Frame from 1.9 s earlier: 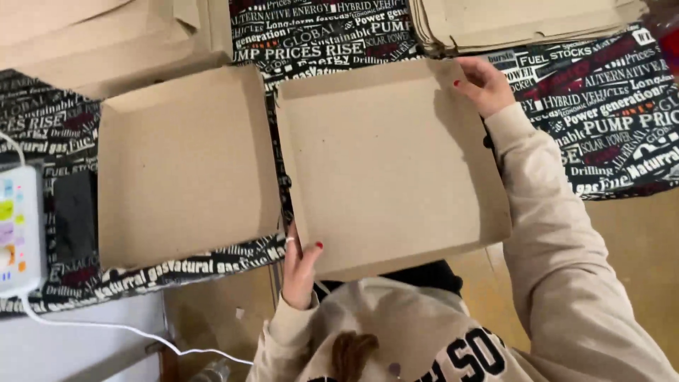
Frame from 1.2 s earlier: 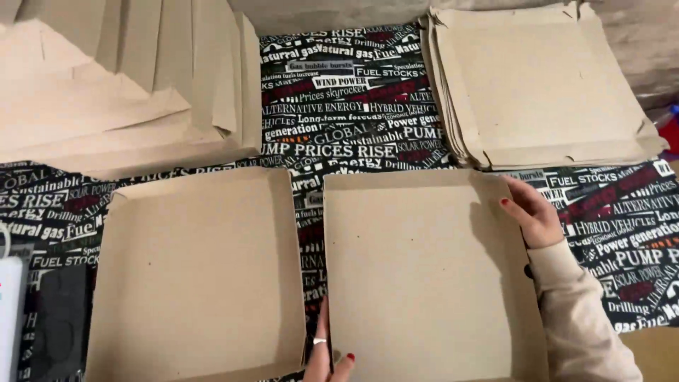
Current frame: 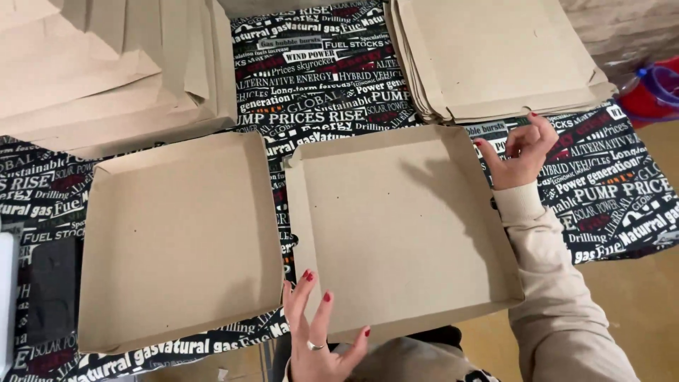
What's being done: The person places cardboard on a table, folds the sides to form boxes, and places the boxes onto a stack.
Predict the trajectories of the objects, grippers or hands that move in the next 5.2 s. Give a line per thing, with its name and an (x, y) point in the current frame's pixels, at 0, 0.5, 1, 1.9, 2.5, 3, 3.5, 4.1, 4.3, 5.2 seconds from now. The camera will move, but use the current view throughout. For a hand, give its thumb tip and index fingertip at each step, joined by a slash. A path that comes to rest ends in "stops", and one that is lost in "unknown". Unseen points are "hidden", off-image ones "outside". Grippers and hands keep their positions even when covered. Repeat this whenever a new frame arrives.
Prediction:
notched brown cardboard box lid: (399, 229) (399, 229) (399, 229) (399, 229) (399, 229) (399, 229) (391, 245) stops
left hand: (363, 324)/(333, 297) (360, 325)/(341, 293) (359, 339)/(373, 326) (352, 335)/(370, 322) (347, 332)/(364, 321) (371, 347)/(364, 317) (364, 332)/(368, 335) stops
right hand: (478, 138)/(526, 120) (512, 125)/(529, 103) (545, 146)/(542, 155) (516, 147)/(536, 140) (464, 125)/(467, 121) (472, 132)/(450, 133) (469, 129)/(452, 133) (464, 127)/(456, 126) (465, 132)/(455, 129) (473, 133)/(460, 130)

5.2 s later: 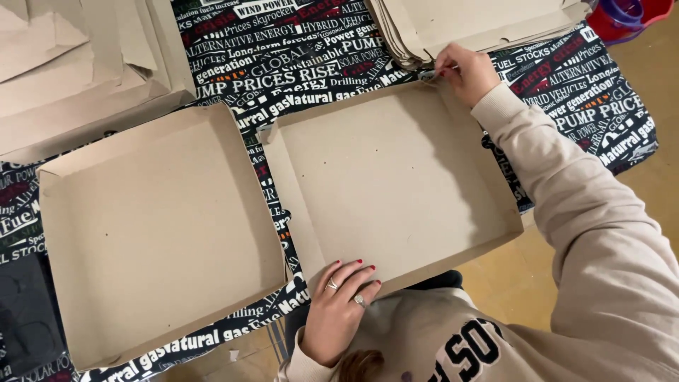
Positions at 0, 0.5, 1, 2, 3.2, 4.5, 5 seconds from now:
notched brown cardboard box lid: (388, 191) (390, 190) (395, 175) (381, 186) (375, 192) (378, 190) (378, 187)
left hand: (373, 283)/(378, 286) (375, 282)/(380, 285) (360, 287)/(364, 286) (379, 303)/(377, 305) (344, 303)/(346, 309) (344, 303)/(350, 300) (345, 301)/(350, 298)
right hand: (449, 70)/(437, 69) (441, 68)/(442, 65) (442, 78)/(444, 74) (413, 74)/(412, 35) (435, 83)/(432, 74) (443, 83)/(439, 77) (444, 78)/(436, 69)

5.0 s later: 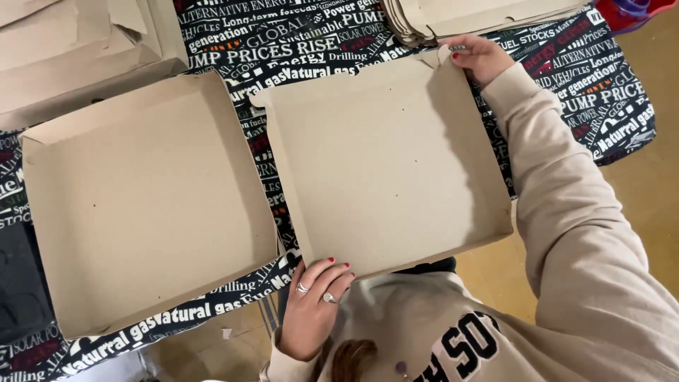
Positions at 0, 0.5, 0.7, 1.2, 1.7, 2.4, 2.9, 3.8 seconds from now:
notched brown cardboard box lid: (383, 166) (385, 167) (386, 166) (384, 166) (384, 169) (390, 160) (393, 167) (400, 170)
right hand: (451, 58)/(444, 48) (444, 60)/(434, 56) (448, 66)/(437, 48) (456, 58)/(440, 56) (443, 62)/(431, 53) (460, 53)/(448, 49) (461, 60)/(447, 61) (442, 74)/(444, 64)

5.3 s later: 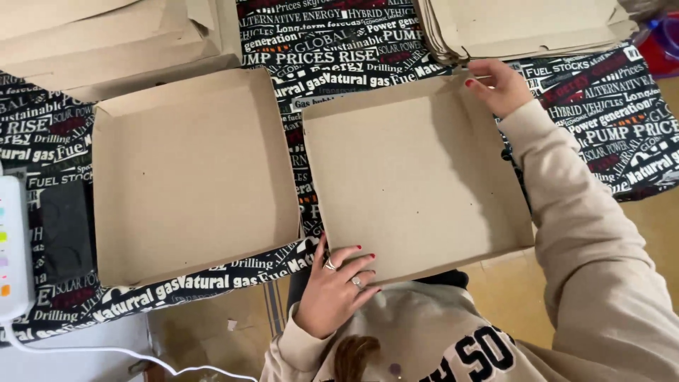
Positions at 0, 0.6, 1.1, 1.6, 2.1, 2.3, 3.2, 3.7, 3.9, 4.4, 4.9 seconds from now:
notched brown cardboard box lid: (415, 183) (414, 181) (409, 181) (409, 180) (409, 179) (410, 180) (406, 180) (409, 174) (407, 168) (410, 174) (411, 177)
left hand: (380, 287)/(368, 279) (381, 285)/(369, 279) (380, 285)/(368, 277) (380, 284)/(368, 276) (381, 284)/(369, 276) (381, 285)/(368, 275) (378, 282)/(366, 272) (382, 284)/(377, 271) (382, 275)/(378, 274) (373, 271)/(378, 275) (369, 271)/(376, 274)
right hand: (469, 83)/(469, 67) (473, 87)/(471, 70) (498, 72)/(486, 73) (501, 70)/(488, 73) (501, 70)/(489, 74) (502, 71)/(489, 75) outside (474, 138)/(461, 140) (496, 92)/(491, 80) (478, 74)/(469, 70) (477, 76)/(462, 67)

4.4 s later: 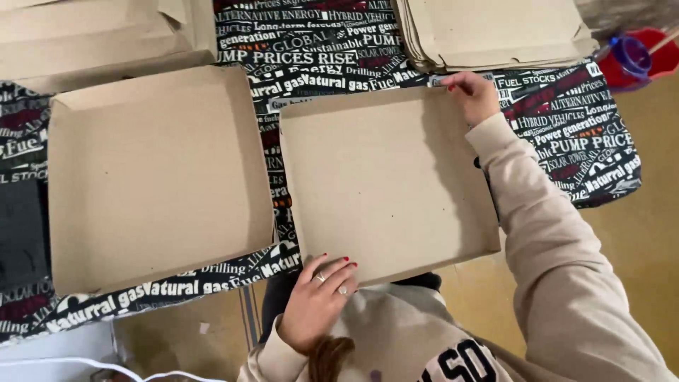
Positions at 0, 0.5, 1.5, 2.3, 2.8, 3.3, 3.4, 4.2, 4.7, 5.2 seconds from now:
notched brown cardboard box lid: (386, 187) (387, 190) (429, 167) (492, 97) (504, 83) (360, 176) (369, 196) (361, 138) (356, 125) (355, 125)
brown cardboard box base tray: (160, 178) (160, 178) (160, 178) (165, 178) (325, 133) (347, 118) stops
left hand: (348, 285)/(353, 289) (344, 284)/(351, 288) (332, 260)/(321, 235) (284, 241)/(279, 225) (413, 208)/(427, 183) (227, 273)/(220, 196) (268, 267)/(247, 197) (312, 196)/(273, 141) (316, 239)/(273, 179) (308, 239)/(275, 198)
right hand: (453, 91)/(444, 86) (451, 93)/(437, 84) (570, 154)/(567, 138) (552, 216)/(551, 170) (565, 173)/(590, 141) (477, 207)/(471, 185) (479, 204)/(476, 194) (455, 199)/(470, 159) (445, 189)/(455, 155) (465, 187)/(463, 154)

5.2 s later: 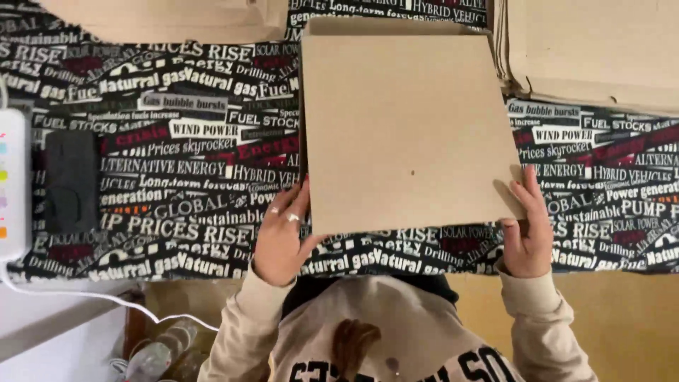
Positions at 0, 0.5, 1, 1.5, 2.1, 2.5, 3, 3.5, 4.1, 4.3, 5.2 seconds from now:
notched brown cardboard box lid: (408, 129) (416, 126) (412, 113) (411, 106) (407, 106) (409, 100) (410, 105) (412, 115) (398, 105) (409, 108) (416, 96)
left hand: (332, 234)/(308, 185) (335, 232)/(306, 169) (327, 194)/(305, 154) (324, 183)/(301, 148) (318, 175)/(301, 144) (322, 169)/(306, 139) (319, 165)/(308, 143) (313, 180)/(307, 154) (304, 157)/(302, 134) (318, 185)/(300, 155) (316, 177)/(314, 159)
right hand: (509, 224)/(516, 186) (509, 231)/(517, 200) (512, 206)/(525, 189) (501, 184)/(521, 164) (492, 182)/(501, 165) (493, 173)/(511, 170) (503, 170)/(512, 173) (516, 179)/(520, 165) (517, 165)/(504, 143) (515, 172)/(506, 147) (522, 160)/(515, 166)

